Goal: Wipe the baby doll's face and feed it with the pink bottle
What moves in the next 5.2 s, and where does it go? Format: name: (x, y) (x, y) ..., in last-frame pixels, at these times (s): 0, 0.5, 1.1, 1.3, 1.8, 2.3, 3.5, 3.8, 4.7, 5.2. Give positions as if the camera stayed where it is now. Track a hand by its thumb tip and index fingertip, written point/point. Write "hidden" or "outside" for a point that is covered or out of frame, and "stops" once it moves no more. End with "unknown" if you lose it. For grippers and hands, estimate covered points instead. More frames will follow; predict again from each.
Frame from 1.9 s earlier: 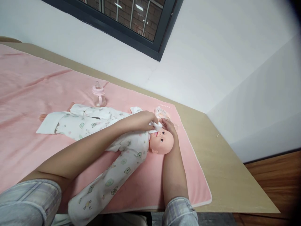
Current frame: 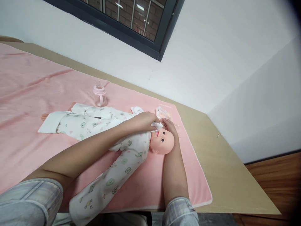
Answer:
left hand: (155, 128)/(153, 130) (157, 131)/(159, 132) (158, 129)/(157, 131) (157, 128)/(156, 130) (155, 130)/(155, 131) (154, 133)/(156, 133) (154, 128)/(153, 130) (154, 128)/(154, 130) (157, 130)/(160, 133) (155, 126)/(158, 128)

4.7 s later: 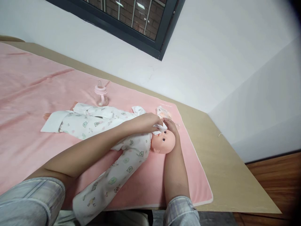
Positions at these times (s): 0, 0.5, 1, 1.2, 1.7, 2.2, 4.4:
white tissue: (161, 129) (161, 124) (154, 116) (150, 112) (157, 109) (169, 110) (168, 114)
pink baby bottle: (102, 94) (102, 94) (102, 94) (102, 94) (102, 94) hidden (140, 95)
left hand: (158, 129)/(161, 132) (156, 125)/(159, 128) (146, 111)/(150, 114) (145, 111)/(146, 115) (134, 100)/(139, 99) (124, 89)/(125, 90) (140, 100)/(143, 88)
right hand: (165, 117)/(163, 116) (164, 119)/(164, 119) (170, 111)/(165, 113) (156, 120)/(150, 119) (165, 112)/(162, 110) (170, 114)/(172, 109) unknown

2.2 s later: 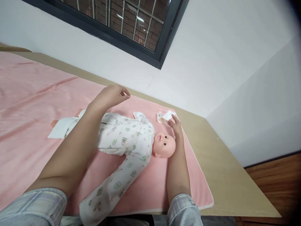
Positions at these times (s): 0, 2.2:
left hand: (128, 97)/(128, 97) (143, 107)/(145, 96)

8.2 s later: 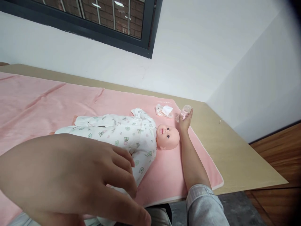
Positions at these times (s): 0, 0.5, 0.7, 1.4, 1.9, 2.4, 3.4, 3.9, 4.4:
pink baby bottle: (182, 116) (184, 115) (181, 109) (154, 106) (154, 108) (127, 95) (108, 102) (106, 103) (105, 104)
clear bottle cap: (187, 110) (188, 109) (189, 102) (164, 97) (168, 102) (185, 108) (176, 119) stops
right hand: (181, 115)/(192, 110) (180, 114)/(193, 110) (179, 109)/(188, 105) (149, 111)/(156, 98) (163, 101)/(163, 94) (178, 107)/(183, 106) (175, 116)/(179, 116) stops

